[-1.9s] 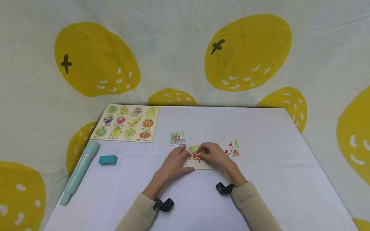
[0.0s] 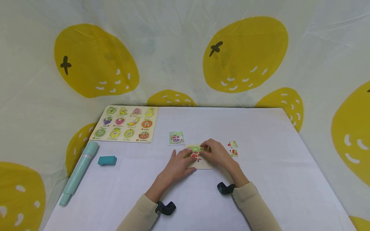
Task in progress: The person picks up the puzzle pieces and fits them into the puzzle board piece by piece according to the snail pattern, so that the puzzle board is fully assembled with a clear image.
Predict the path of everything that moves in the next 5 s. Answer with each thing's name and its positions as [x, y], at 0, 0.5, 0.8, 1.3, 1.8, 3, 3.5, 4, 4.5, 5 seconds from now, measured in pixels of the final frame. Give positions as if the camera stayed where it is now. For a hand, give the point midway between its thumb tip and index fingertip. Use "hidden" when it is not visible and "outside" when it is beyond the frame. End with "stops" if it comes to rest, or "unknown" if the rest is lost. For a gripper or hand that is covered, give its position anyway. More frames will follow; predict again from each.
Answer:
pale green puzzle piece with red tab: [233, 144] [233, 144] [233, 144] [233, 144] [233, 144] [233, 144] [232, 142] [224, 142] [212, 148] [205, 155]
right hand: [204, 151] [212, 145] [218, 143] [230, 139] [239, 139] [240, 143] [241, 141] [232, 142] [220, 147] [213, 152]

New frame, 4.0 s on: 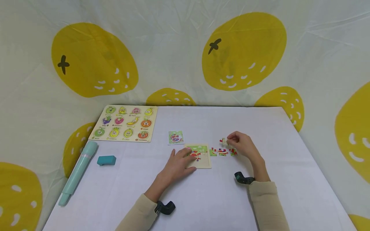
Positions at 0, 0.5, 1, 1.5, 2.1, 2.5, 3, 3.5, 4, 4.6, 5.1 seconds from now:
pale green puzzle piece with red tab: [224, 141] [212, 147] [205, 154] stops
left hand: [199, 164] [200, 163] [202, 162] [203, 162] [203, 162] [199, 162] [193, 163] stops
right hand: [232, 141] [220, 146] [212, 152] [210, 154] [210, 155] [210, 155] [210, 155] [215, 150] [217, 151] [217, 150] [217, 147]

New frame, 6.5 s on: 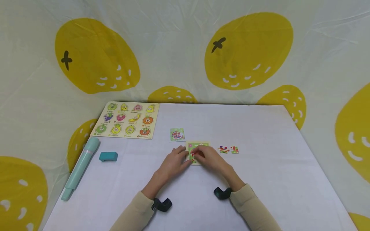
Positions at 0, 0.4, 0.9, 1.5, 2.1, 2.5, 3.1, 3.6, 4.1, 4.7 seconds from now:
right hand: [197, 156] [196, 155] [196, 156] [196, 157] [203, 152] [214, 146] [228, 148] stops

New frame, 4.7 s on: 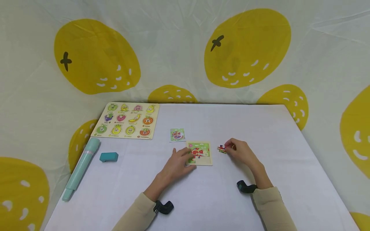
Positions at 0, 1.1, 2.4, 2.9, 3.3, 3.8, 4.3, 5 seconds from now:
red and white striped puzzle piece: [222, 149] [203, 158] [199, 160] stops
right hand: [230, 148] [210, 156] [205, 159] [207, 158] [216, 153] [231, 148] [239, 150] [240, 150]

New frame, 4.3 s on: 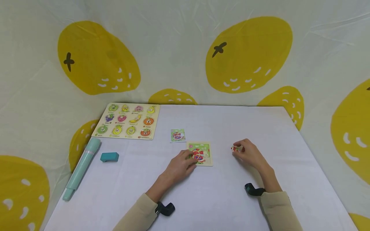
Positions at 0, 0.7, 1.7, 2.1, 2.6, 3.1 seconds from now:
red and green corner puzzle piece: [235, 150] [235, 149] [229, 151] [220, 153] [211, 158] hidden
right hand: [238, 150] [240, 150] [235, 148] [226, 150] [215, 155] unknown

